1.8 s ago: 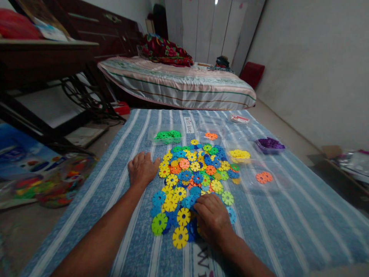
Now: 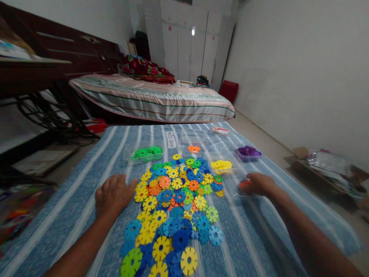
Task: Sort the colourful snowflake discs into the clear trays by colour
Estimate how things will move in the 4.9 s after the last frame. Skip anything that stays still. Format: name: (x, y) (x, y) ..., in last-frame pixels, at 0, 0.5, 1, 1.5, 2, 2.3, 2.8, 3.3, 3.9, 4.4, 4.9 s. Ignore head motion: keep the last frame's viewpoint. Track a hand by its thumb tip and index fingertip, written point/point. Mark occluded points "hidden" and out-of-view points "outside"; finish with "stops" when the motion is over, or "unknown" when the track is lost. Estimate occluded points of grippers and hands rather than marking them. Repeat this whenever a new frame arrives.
orange snowflake disc: (244, 184) (244, 185) (241, 185) (241, 185) (240, 177) (202, 140) (186, 154) stops
right hand: (244, 187)/(248, 185) (246, 189)/(245, 186) (242, 187)/(242, 185) (244, 189)/(239, 183) (240, 179)/(242, 181) (208, 135)/(210, 133) (211, 209)/(210, 211) (219, 226)/(217, 230) (209, 230)/(207, 226) (204, 231)/(203, 217) (205, 228)/(202, 219)

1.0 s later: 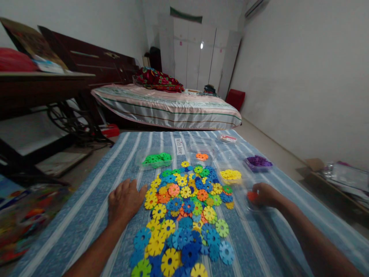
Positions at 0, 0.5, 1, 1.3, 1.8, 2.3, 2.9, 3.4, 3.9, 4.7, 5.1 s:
orange snowflake disc: (252, 196) (252, 196) (251, 188) (212, 147) (195, 161) stops
right hand: (254, 199)/(254, 197) (255, 202)/(249, 194) (251, 190)/(254, 192) (218, 143)/(220, 141) (222, 221)/(221, 222) (231, 240)/(228, 244) (219, 244)/(217, 239) (214, 245)/(213, 229) (215, 241)/(212, 231) unknown

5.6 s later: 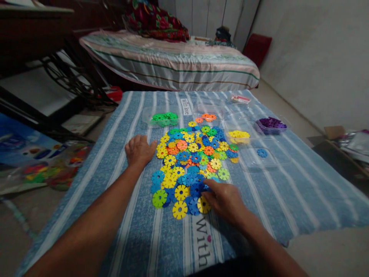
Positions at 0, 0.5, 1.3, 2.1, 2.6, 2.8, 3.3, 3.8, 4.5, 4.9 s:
blue snowflake disc: (204, 189) (197, 194) (267, 157) (267, 157) (267, 157) (267, 157) (267, 157) (267, 157) hidden hidden
blue snowflake disc: hidden hidden (201, 183) (200, 186) (259, 153) (259, 153) (259, 153) (259, 153) hidden hidden
blue snowflake disc: hidden hidden hidden hidden hidden (198, 187) (189, 190) (224, 162) (255, 155) (255, 155)
right hand: (207, 194)/(203, 187) (201, 194)/(199, 194) (207, 184)/(207, 175) (204, 182)/(205, 185) (241, 159)/(241, 157) (200, 188)/(200, 184) (190, 189)/(192, 191) (231, 163)/(229, 165) (200, 217)/(198, 207) (199, 212)/(197, 211)

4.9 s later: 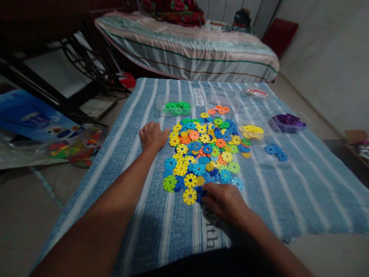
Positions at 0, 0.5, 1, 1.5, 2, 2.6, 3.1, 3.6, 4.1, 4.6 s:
blue snowflake disc: (202, 194) (221, 171) (275, 153) (275, 153) (275, 153) hidden hidden hidden hidden hidden
blue snowflake disc: hidden (199, 189) (199, 189) (198, 190) (205, 190) (276, 153) (276, 153) (276, 153) hidden hidden
blue snowflake disc: hidden hidden hidden hidden hidden (205, 190) (205, 190) (205, 190) (226, 173) (277, 153)
right hand: (206, 198)/(205, 197) (228, 169)/(227, 171) (235, 174)/(232, 174) (202, 198)/(197, 188) (213, 188)/(210, 188) (231, 176)/(227, 172) (218, 184)/(216, 184) (206, 197)/(205, 189) (234, 172)/(232, 173) (221, 177)/(219, 171)

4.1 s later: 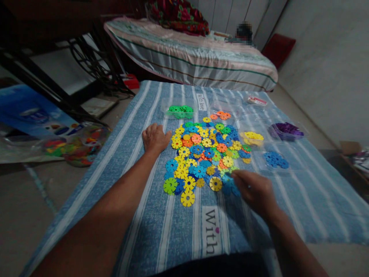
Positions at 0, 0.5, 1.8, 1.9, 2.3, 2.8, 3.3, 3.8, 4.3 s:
blue snowflake disc: (228, 177) (278, 159) hidden hidden hidden hidden hidden hidden hidden
blue snowflake disc: hidden hidden hidden (210, 178) (237, 164) (276, 158) (276, 158) (276, 158) hidden
yellow snowflake disc: (216, 183) (216, 183) (208, 197) stops
right hand: (236, 176)/(233, 177) (223, 181)/(220, 175) unknown

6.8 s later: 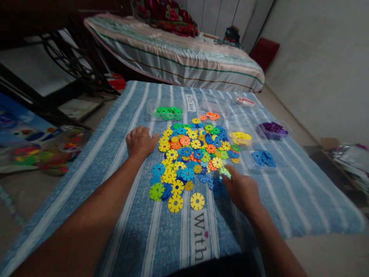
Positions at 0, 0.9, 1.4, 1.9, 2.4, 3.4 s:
blue snowflake disc: (204, 177) (204, 177) (202, 180) (201, 181) (209, 172) (264, 158)
right hand: (225, 177)/(225, 168) (269, 148)/(268, 149) (204, 186)/(205, 185) (207, 186)/(206, 184) (214, 172)/(213, 176) (205, 182)/(204, 184)

